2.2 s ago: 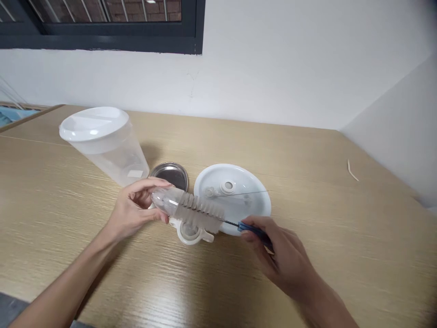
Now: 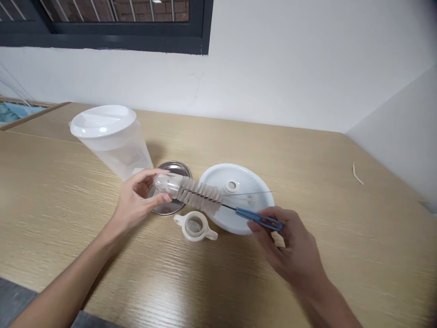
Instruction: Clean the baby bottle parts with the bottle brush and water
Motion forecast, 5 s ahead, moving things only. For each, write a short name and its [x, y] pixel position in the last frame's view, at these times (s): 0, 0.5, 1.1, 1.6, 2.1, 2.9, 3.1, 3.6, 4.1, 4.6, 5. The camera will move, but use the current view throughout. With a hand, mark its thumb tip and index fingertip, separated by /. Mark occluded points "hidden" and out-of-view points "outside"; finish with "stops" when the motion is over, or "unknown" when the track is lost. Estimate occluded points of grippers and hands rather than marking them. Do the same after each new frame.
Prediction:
bottle brush with blue handle: [217, 202] [217, 203] [218, 204] [219, 205] [220, 205] [221, 204] [221, 204] [220, 205] [222, 206] [221, 211] [220, 207]
left hand: [177, 196]/[169, 175] [178, 202]/[169, 176] [178, 205]/[169, 176] [177, 205]/[169, 176] [177, 204]/[170, 176] [178, 205]/[171, 177] stops

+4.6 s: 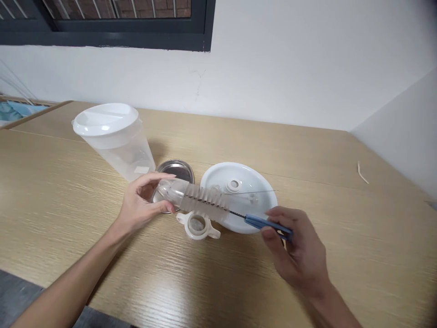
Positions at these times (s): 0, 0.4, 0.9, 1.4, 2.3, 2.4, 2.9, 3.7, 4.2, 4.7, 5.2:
left hand: [180, 207]/[173, 178] [182, 206]/[173, 176] [176, 200]/[170, 176] [182, 216]/[176, 182] [179, 202]/[174, 178] [180, 202]/[174, 178] [175, 208]/[170, 180] [179, 206]/[173, 179] [174, 208]/[169, 182] [180, 211]/[169, 179] [179, 212]/[170, 178]
right hand: [262, 224]/[265, 218] [260, 219]/[264, 217] [250, 228]/[261, 223] [262, 223]/[269, 245] [257, 225]/[268, 220] [257, 224]/[265, 221] [261, 227]/[265, 218] [258, 223]/[267, 220] [257, 224]/[261, 217] [261, 221]/[263, 237] [257, 223]/[260, 219]

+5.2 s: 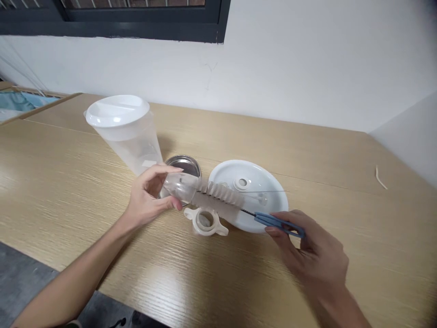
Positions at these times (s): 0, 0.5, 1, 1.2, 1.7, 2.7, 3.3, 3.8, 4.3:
bottle brush with blue handle: [236, 207] [235, 208] [232, 211] [233, 208] [236, 208] [236, 211] [233, 210] [236, 211] [239, 215]
clear plastic bottle cap: [182, 186] [181, 185] [183, 184] [183, 184] [186, 187] [185, 188] [187, 188] [186, 190] [189, 194]
left hand: [189, 207]/[180, 172] [184, 205]/[182, 172] [188, 199]/[182, 171] [189, 199]/[183, 171] [190, 207]/[186, 174] [189, 203]/[186, 177] [191, 205]/[187, 175] [191, 209]/[185, 174] [193, 216]/[189, 178]
right hand: [269, 223]/[270, 219] [262, 223]/[272, 220] [259, 230]/[267, 223] [260, 225]/[270, 220] [267, 223]/[273, 221] [262, 226]/[268, 220] [260, 227]/[260, 218] [263, 225]/[264, 219] [270, 224]/[267, 229]

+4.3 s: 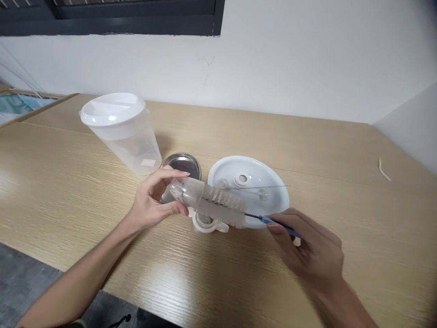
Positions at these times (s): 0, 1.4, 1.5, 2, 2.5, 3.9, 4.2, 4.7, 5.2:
left hand: [192, 214]/[187, 175] [188, 202]/[186, 174] [190, 204]/[185, 175] [191, 210]/[187, 175] [193, 211]/[188, 176] [188, 194]/[184, 175] [190, 202]/[186, 172] [191, 203]/[185, 172] [193, 209]/[189, 175]
right hand: [271, 220]/[268, 225] [262, 227]/[269, 223] [265, 225]/[271, 221] [268, 225]/[265, 224] [266, 225]/[264, 229] [270, 223]/[274, 227] [266, 222]/[271, 221] [262, 224]/[267, 218] [270, 222]/[270, 231]

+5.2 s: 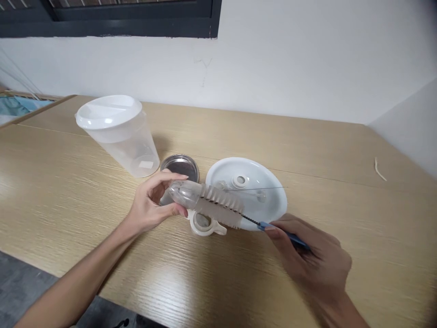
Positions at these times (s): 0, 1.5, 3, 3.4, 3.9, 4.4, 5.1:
bottle brush with blue handle: [236, 212] [234, 217] [243, 180] [232, 192] [236, 196] [245, 188] [237, 190]
clear plastic bottle cap: [186, 193] [186, 195] [178, 175] [178, 177] [180, 174] [176, 176] [180, 174]
left hand: [191, 212]/[186, 178] [190, 214]/[187, 180] [181, 187]/[173, 164] [182, 188]/[174, 164] [181, 187]/[169, 162] [181, 188]/[175, 165] [182, 189]/[171, 163]
right hand: [267, 225]/[267, 234] [263, 223]/[265, 231] [275, 212]/[266, 198] [262, 219]/[253, 202] [268, 222]/[258, 204] [274, 218]/[264, 201] [268, 217]/[259, 202]

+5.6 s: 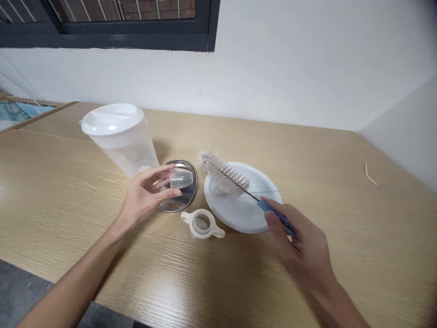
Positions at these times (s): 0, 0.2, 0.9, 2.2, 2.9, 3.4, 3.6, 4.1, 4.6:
bottle brush with blue handle: [242, 188] [240, 195] [242, 190] [237, 199] [250, 184] [261, 177] [260, 179] [265, 179] [265, 179]
clear plastic bottle cap: [181, 179] [180, 174] [179, 178] [174, 177] [169, 170] [176, 171] [179, 168] stops
left hand: [182, 193]/[175, 167] [178, 188]/[175, 163] [177, 187]/[175, 165] [181, 191]/[166, 165] [177, 180]/[161, 158] [179, 176]/[176, 161] [179, 171]/[182, 158] stops
right hand: [268, 215]/[260, 202] [269, 220]/[259, 205] [273, 220]/[264, 204] [269, 222]/[258, 206] [279, 212]/[270, 199] [292, 209]/[281, 197] [292, 209]/[282, 198] [299, 210]/[285, 197] [300, 210]/[287, 198]

